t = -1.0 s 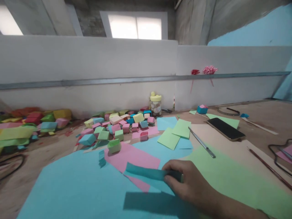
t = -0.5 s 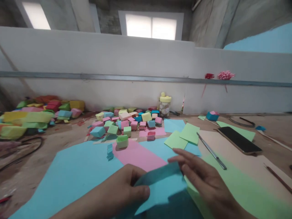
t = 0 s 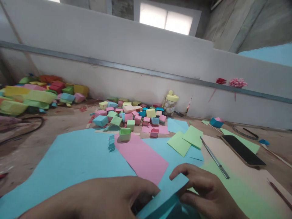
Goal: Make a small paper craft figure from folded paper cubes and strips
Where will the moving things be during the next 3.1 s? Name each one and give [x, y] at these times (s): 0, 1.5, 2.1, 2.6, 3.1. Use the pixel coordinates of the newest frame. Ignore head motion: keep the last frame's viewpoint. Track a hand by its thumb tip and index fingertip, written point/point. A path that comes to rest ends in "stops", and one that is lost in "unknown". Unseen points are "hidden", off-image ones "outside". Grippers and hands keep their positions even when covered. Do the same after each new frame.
blue paper strip: [164, 198] [167, 195] [169, 198] [168, 181] [157, 183]
right hand: [180, 197]/[179, 206] [176, 190]/[184, 183] [178, 186]/[181, 176] [187, 169]/[189, 163] [181, 189]/[182, 195]

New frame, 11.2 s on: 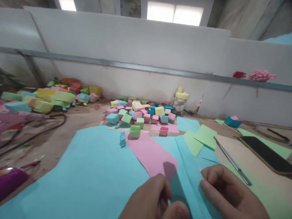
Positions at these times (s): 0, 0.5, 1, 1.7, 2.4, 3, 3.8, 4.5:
blue paper strip: [170, 182] [171, 177] [172, 200] [176, 199] [174, 197] [173, 202] [167, 201] [168, 203]

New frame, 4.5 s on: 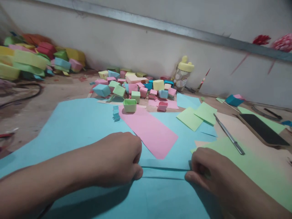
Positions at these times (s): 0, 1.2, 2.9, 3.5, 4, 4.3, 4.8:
blue paper strip: [164, 170] [165, 170] [164, 170] [167, 168] [169, 168] [168, 160] [167, 166]
right hand: [190, 173]/[199, 177] [193, 187]/[185, 193] [193, 191]/[180, 183] [195, 173]/[185, 179] [190, 170]/[187, 178] [190, 165]/[190, 175] [191, 171]/[183, 172]

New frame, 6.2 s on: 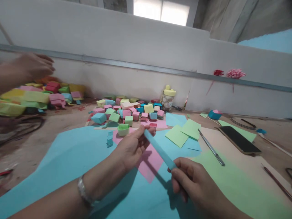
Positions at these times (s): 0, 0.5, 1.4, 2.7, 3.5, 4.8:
blue paper strip: [161, 151] [161, 153] [158, 154] [157, 150] [166, 164] [172, 156]
left hand: [148, 127]/[152, 130] [166, 151]/[165, 151] [167, 158]/[163, 142] [162, 147]/[159, 158] [162, 144]/[163, 151] [168, 158]/[172, 156]
right hand: [171, 169]/[177, 183] [178, 163]/[177, 169] [179, 163]/[176, 156] [178, 166]/[173, 173] [180, 170]/[181, 181] [186, 159]/[181, 156]

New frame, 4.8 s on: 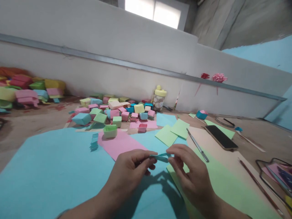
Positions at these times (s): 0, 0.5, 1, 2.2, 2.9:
left hand: [156, 159]/[160, 157] [153, 155]/[156, 153] [154, 155]/[155, 157] [154, 153]/[155, 156] [159, 163]/[156, 174]
right hand: [173, 159]/[168, 156] [172, 159]/[167, 155] [168, 165]/[168, 171] [169, 162]/[168, 156] [172, 158]/[169, 149]

